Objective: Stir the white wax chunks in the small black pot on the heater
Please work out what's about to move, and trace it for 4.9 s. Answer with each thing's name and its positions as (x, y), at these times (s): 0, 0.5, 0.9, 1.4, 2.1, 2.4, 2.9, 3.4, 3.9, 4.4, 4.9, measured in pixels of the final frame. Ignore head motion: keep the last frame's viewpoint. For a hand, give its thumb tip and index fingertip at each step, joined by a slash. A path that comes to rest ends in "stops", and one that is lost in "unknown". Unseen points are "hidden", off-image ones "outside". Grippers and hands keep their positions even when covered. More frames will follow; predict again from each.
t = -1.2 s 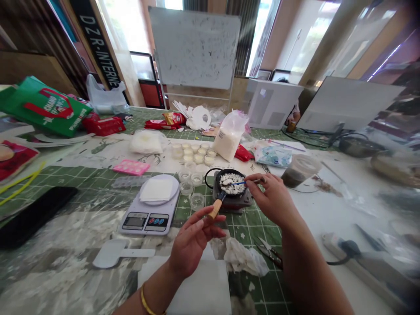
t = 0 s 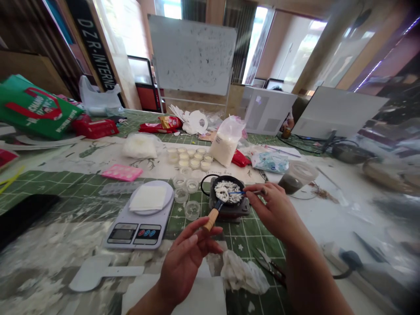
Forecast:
thin blue paintbrush: (245, 192) (249, 188) (238, 191) (254, 190) (242, 197) (239, 196) (253, 195) (251, 183) (249, 189) (256, 192) (248, 190)
right hand: (251, 193)/(246, 191) (252, 190)/(247, 188) (243, 193)/(237, 190) (256, 190)/(251, 189) (249, 198)/(243, 195) (246, 197)/(240, 195) (253, 194)/(249, 192) (255, 185)/(251, 184) (252, 188)/(247, 188) (258, 189)/(254, 191) (253, 192)/(247, 190)

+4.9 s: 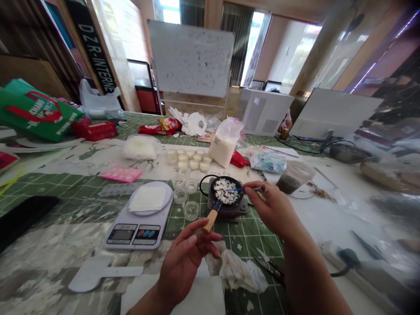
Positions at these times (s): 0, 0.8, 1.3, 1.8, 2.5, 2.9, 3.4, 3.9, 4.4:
thin blue paintbrush: (245, 189) (242, 187) (244, 192) (245, 191) (247, 189) (249, 185) (268, 191) (203, 267) (202, 271)
left hand: (195, 237)/(208, 221) (195, 237)/(209, 222) (196, 237)/(208, 222) (196, 236)/(208, 221) (195, 236)/(209, 221) (196, 236)/(209, 220) (196, 240)/(205, 220) (215, 258)/(236, 253) (217, 264)/(244, 274)
right hand: (250, 191)/(244, 189) (243, 189)/(237, 185) (249, 192)/(244, 192) (248, 189)/(243, 188) (250, 190)/(245, 192) (251, 188)/(245, 187) (271, 199)/(266, 191) (282, 269)/(270, 252) (345, 252)/(340, 250)

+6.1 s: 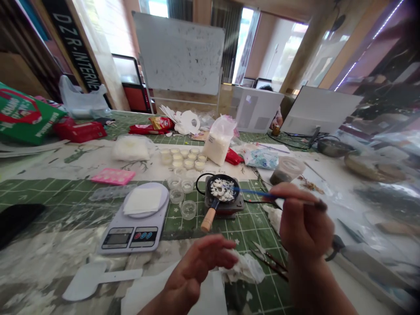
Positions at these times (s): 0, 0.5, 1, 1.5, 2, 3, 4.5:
thin blue paintbrush: (276, 197) (246, 186) (239, 180) (243, 180) (248, 188) (244, 189) (242, 181)
left hand: (199, 288)/(221, 248) (225, 278)/(214, 295) (227, 265)/(235, 271) (192, 235)/(203, 215) (189, 231)/(205, 218) (191, 233)/(212, 219) (197, 216)/(192, 205)
right hand: (279, 204)/(264, 195) (245, 186)/(243, 186) (241, 180)/(239, 181) (244, 179)/(241, 179) (248, 186)/(245, 188) (245, 187)/(242, 190) (244, 183)/(239, 183)

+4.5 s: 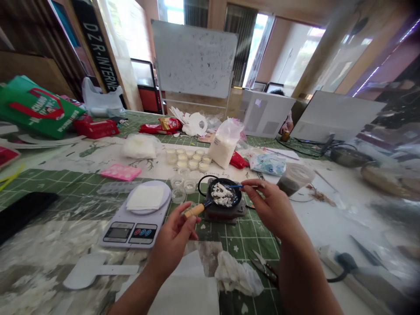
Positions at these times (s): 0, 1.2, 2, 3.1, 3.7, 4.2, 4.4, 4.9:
thin blue paintbrush: (243, 186) (242, 188) (243, 191) (239, 192) (247, 192) (243, 184) (243, 194) (238, 188)
left hand: (195, 218)/(192, 205) (195, 205)/(184, 209) (199, 201)/(188, 212) (199, 203)/(187, 214) stops

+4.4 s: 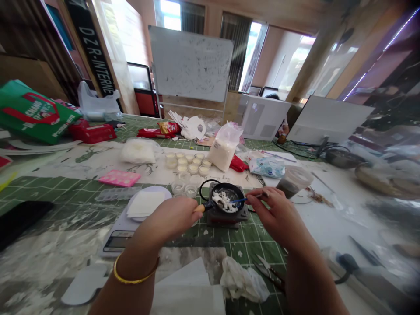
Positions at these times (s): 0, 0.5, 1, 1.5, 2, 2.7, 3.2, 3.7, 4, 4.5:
thin blue paintbrush: (247, 199) (242, 193) (254, 193) (239, 197) (249, 199) (237, 198) (246, 193) (238, 193) (236, 197) (253, 195)
right hand: (249, 195)/(246, 197) (246, 193)/(242, 196) (254, 193)/(250, 193) (245, 197)/(240, 197) (251, 197)/(247, 199) (242, 200)/(236, 198) (247, 192)/(243, 191) (244, 196)/(239, 194) (242, 199)/(237, 197) (253, 194)/(249, 194)

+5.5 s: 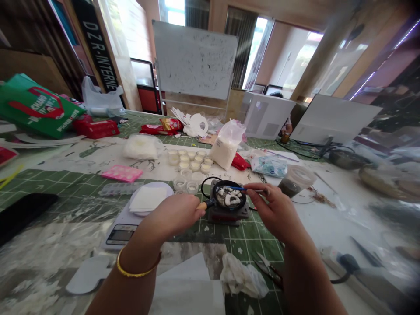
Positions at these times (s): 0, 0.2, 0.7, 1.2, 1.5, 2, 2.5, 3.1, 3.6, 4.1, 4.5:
thin blue paintbrush: (246, 189) (245, 191) (252, 195) (242, 191) (249, 189) (249, 192) (248, 193) (257, 195) (236, 197) (252, 191) (240, 196)
right hand: (247, 192)/(242, 189) (247, 191)/(243, 190) (253, 193)/(251, 196) (246, 192)/(241, 190) (253, 190)/(249, 191) (251, 194)/(246, 193) (249, 193)/(244, 191) (256, 192)/(253, 195) (243, 199)/(237, 197) (252, 191)/(248, 191) (244, 198)/(238, 198)

